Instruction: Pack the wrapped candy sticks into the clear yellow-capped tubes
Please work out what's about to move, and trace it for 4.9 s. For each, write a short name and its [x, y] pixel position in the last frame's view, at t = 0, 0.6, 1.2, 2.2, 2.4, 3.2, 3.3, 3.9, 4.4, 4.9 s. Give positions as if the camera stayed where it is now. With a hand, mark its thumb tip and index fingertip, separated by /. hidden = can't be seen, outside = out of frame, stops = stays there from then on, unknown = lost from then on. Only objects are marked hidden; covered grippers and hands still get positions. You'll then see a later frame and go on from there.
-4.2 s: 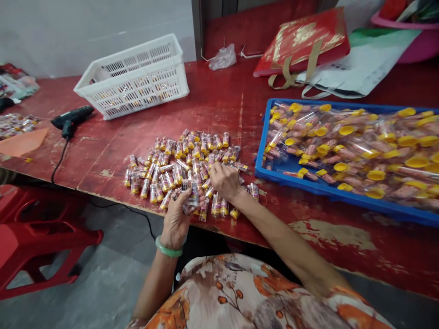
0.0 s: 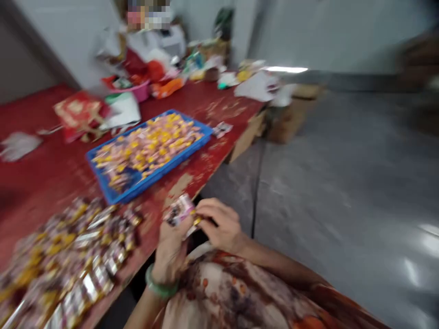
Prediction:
bunch of printed plastic label sleeves: hidden [150, 213] [115, 244] [92, 281] [81, 289] [38, 314] [38, 314] [41, 322] [47, 317] [51, 315]
clear yellow-capped candy tube: [190, 210] [163, 203] [128, 230] [105, 265] [93, 272] [46, 282] [48, 285] [49, 293] [55, 289] [57, 289]
right hand: [199, 220]/[192, 218] [176, 205]/[168, 204] [143, 230]/[136, 231] [121, 262]/[92, 258] [109, 264]/[73, 268] [68, 266]/[21, 280] [69, 272]/[20, 290] [73, 278]/[19, 298] [82, 275]/[24, 297] [83, 276]/[23, 299]

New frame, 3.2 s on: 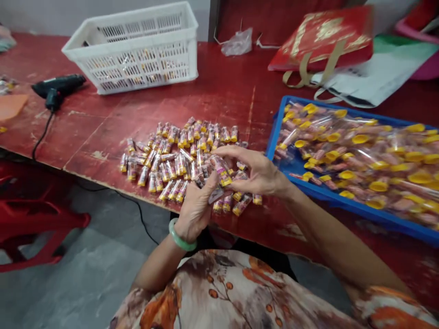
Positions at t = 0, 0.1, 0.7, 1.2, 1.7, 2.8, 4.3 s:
bunch of printed plastic label sleeves: [206, 186] [208, 188] [207, 195] [211, 198] [212, 199] [208, 199] [239, 201]
clear yellow-capped candy tube: [222, 172] [226, 179] [225, 186] [230, 190] [229, 191] [233, 132] hidden
left hand: [219, 173]/[218, 169] [228, 177]/[223, 168] [229, 194]/[221, 179] [232, 198]/[226, 183] [230, 195]/[229, 187] [212, 188]/[218, 192] [262, 202]/[253, 190]
right hand: [232, 176]/[218, 152] [235, 185]/[220, 163] [238, 196]/[223, 173] [242, 202]/[228, 177] [240, 202]/[226, 178] [232, 138]/[228, 124] [259, 196]/[259, 200]

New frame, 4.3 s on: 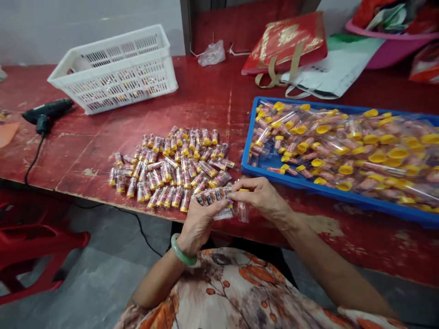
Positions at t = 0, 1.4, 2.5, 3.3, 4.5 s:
bunch of printed plastic label sleeves: [213, 199] [213, 199] [216, 204] [210, 212] [212, 212]
clear yellow-capped candy tube: [243, 207] [252, 220] [277, 220] [248, 225] [231, 212]
left hand: [229, 198]/[225, 188] [224, 192]/[220, 189] [233, 199]/[229, 195] [225, 207]/[222, 201] [236, 221]/[229, 203]
right hand: [230, 193]/[232, 196] [254, 227]/[259, 218] [276, 218]/[275, 211] [244, 232]/[248, 225] [240, 228]/[239, 214]

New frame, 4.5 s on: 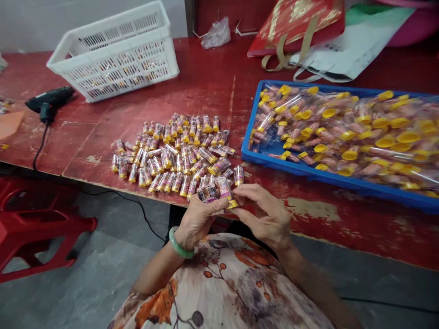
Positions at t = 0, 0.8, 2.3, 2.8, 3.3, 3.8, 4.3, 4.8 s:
bunch of printed plastic label sleeves: [209, 193] [207, 197] [194, 188] [211, 185] [215, 189] [209, 187] [216, 187] [216, 186]
clear yellow-capped candy tube: hidden hidden [267, 116] [276, 128] [244, 183] [245, 209] [256, 198] [248, 204]
left hand: [231, 200]/[226, 185] [229, 206]/[225, 195] [202, 187]/[205, 189] [227, 185]/[221, 176] [232, 188]/[228, 178] [225, 183]/[219, 174] [229, 181]/[225, 181] [235, 184]/[230, 184]
right hand: [235, 207]/[234, 193] [235, 211]/[228, 204] [264, 123]/[259, 124] [271, 129]/[269, 131] [235, 192]/[240, 182] [249, 214]/[244, 200] [255, 202]/[268, 188] [240, 210]/[255, 214]

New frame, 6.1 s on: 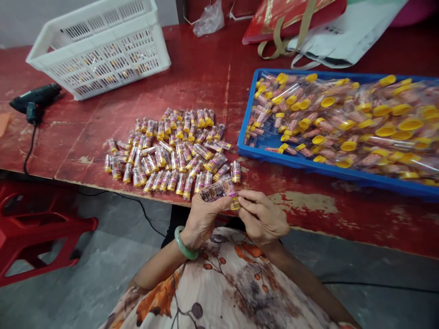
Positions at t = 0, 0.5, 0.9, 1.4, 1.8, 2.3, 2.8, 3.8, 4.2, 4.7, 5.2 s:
bunch of printed plastic label sleeves: [213, 192] [212, 192] [212, 193] [208, 193] [196, 189] [174, 169] [158, 164] [172, 171] [178, 166] [172, 167] [174, 174]
clear yellow-capped candy tube: [230, 193] [229, 192] [230, 192] [225, 190] [211, 190] [200, 151] [181, 139] [184, 164] [189, 160] [183, 159] [187, 167]
left hand: [234, 196]/[230, 187] [233, 195]/[229, 186] [233, 194]/[228, 186] [228, 195]/[225, 188] [214, 191]/[212, 181] [182, 161]/[192, 165] [164, 155]/[173, 157] [185, 168]/[188, 162] [192, 166]/[193, 160] [182, 160]/[185, 154] [186, 168]/[190, 160]
right hand: [241, 204]/[235, 202] [240, 204]/[234, 201] [240, 204]/[235, 201] [235, 203]/[229, 202] [220, 199]/[215, 185] [209, 158]/[195, 134] [189, 144]/[173, 121] [193, 181]/[180, 153] [185, 159]/[184, 153] [197, 173]/[185, 165] [200, 178]/[182, 171]

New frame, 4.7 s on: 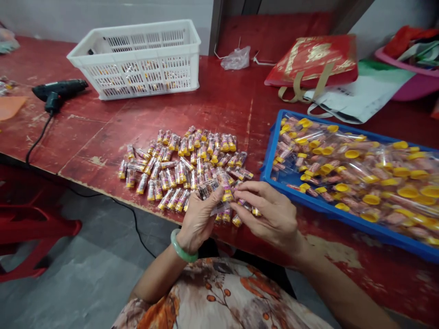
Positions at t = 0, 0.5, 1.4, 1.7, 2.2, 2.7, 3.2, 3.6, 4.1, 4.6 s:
bunch of printed plastic label sleeves: [209, 191] [215, 202] [218, 200] [216, 201] [226, 209] [223, 210] [222, 211] [221, 212] [224, 217] [225, 224]
clear yellow-capped candy tube: [225, 186] [232, 197] [234, 197] [234, 200] [244, 212] [242, 214] [241, 214] [241, 215] [243, 220] [242, 215]
left hand: [225, 187]/[224, 180] [235, 199]/[232, 188] [237, 200]/[237, 195] [235, 201]/[235, 196] [244, 209]/[245, 201] [243, 210]/[242, 200] [242, 213]/[243, 204] [242, 216]/[243, 208] [244, 227]/[245, 218] [241, 222]/[245, 219]
right hand: [237, 204]/[233, 195] [240, 210]/[235, 204] [239, 214]/[239, 209] [243, 221]/[247, 200] [246, 221]/[242, 191] [247, 222]/[243, 193] [248, 225]/[242, 196] [246, 227]/[242, 196] [246, 231]/[244, 202] [251, 230]/[247, 200]

